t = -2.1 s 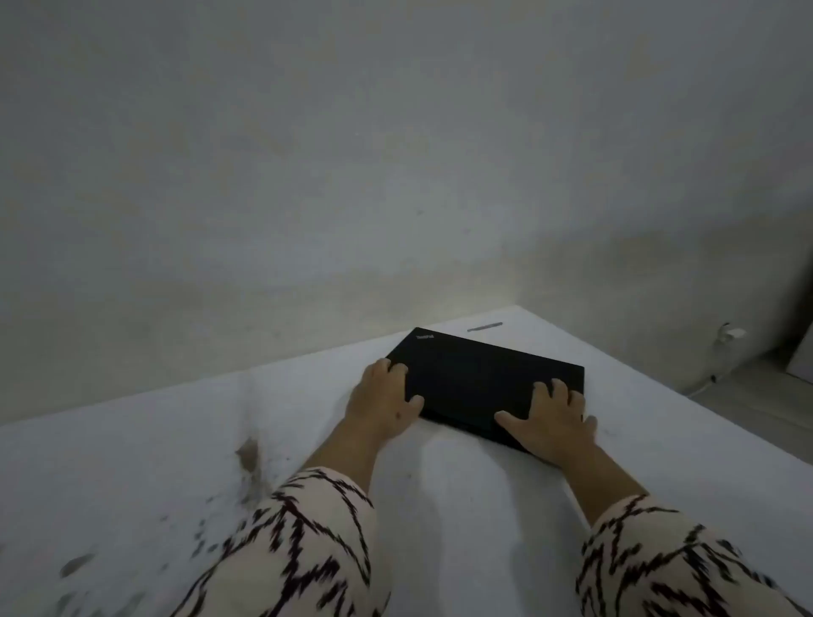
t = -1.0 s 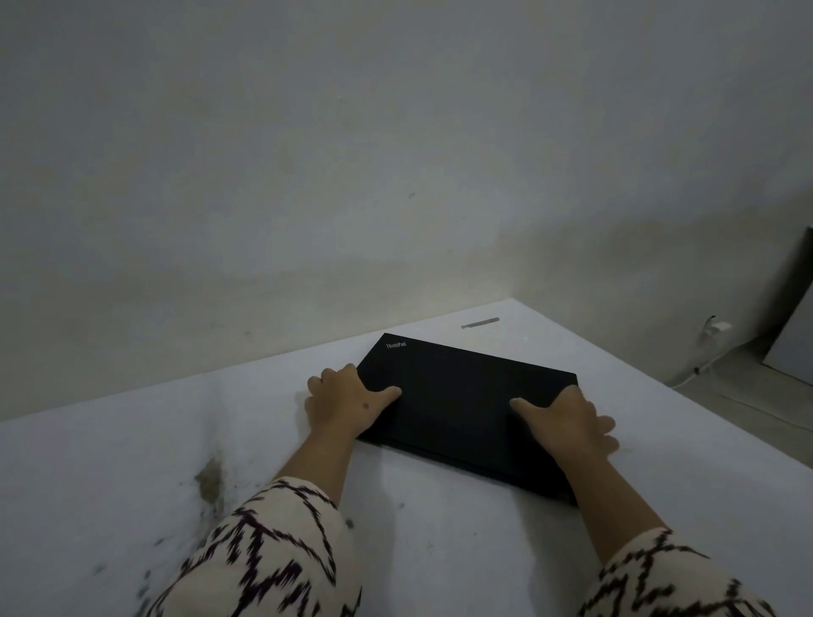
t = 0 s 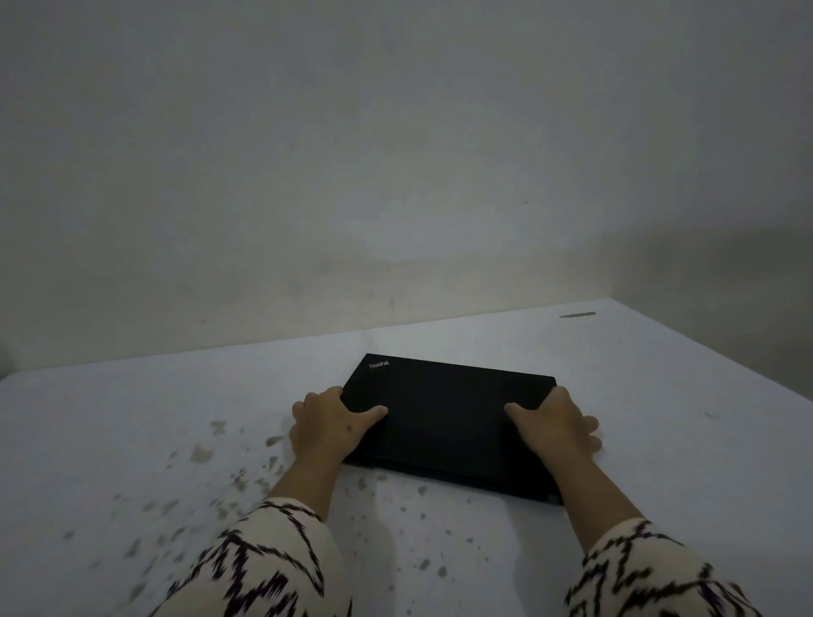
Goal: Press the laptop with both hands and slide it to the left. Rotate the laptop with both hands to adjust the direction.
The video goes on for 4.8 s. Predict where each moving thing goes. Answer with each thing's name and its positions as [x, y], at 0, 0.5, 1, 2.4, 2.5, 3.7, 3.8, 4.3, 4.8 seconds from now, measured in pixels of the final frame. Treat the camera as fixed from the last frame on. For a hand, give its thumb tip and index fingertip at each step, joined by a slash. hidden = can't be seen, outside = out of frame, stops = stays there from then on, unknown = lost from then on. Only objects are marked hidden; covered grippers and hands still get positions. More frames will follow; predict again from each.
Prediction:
black ThinkPad laptop: [451, 421] [439, 427] [443, 431] [458, 427] [456, 428] [427, 446] [421, 445] [428, 453] [420, 459]
left hand: [383, 401]/[342, 394] [362, 412]/[328, 409] [356, 421]/[331, 421] [420, 379]/[399, 372] [417, 380]/[395, 374] [382, 407]/[357, 399] [378, 410]/[351, 403] [372, 427]/[325, 436] [359, 426]/[335, 450]
right hand: [509, 403]/[544, 403] [466, 425]/[521, 391] [416, 489]/[434, 426] [433, 478]/[505, 419] [435, 480]/[500, 418] [457, 453]/[535, 424] [459, 446]/[532, 417] [480, 441]/[506, 410] [464, 439]/[506, 399]

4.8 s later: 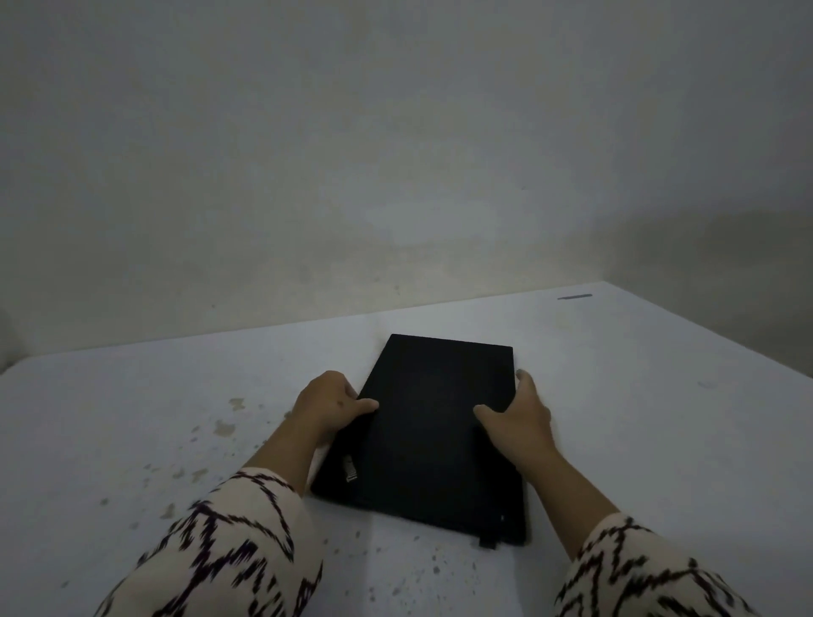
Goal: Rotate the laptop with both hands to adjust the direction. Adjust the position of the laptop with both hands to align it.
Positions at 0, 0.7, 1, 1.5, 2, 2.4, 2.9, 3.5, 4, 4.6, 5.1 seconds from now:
black ThinkPad laptop: [434, 427] [423, 420] [418, 419] [410, 421] [415, 419] [414, 420] [410, 420] [405, 422] [402, 420] [395, 412] [400, 411]
left hand: [375, 399]/[353, 422] [363, 396]/[343, 408] [353, 398]/[338, 407] [357, 412]/[337, 414] [364, 377]/[339, 356] [378, 368]/[347, 355] [364, 368]/[324, 365] [336, 385]/[303, 382] [334, 386]/[307, 388] [325, 394]/[289, 395] [324, 393]/[296, 373]
right hand: [476, 407]/[514, 371] [470, 399]/[481, 400] [458, 394]/[476, 377] [443, 383]/[464, 360] [446, 423]/[497, 383] [457, 424]/[497, 387] [494, 419]/[498, 373] [487, 421]/[511, 398] [504, 438]/[509, 393] [491, 399]/[480, 393] [466, 407]/[493, 374]

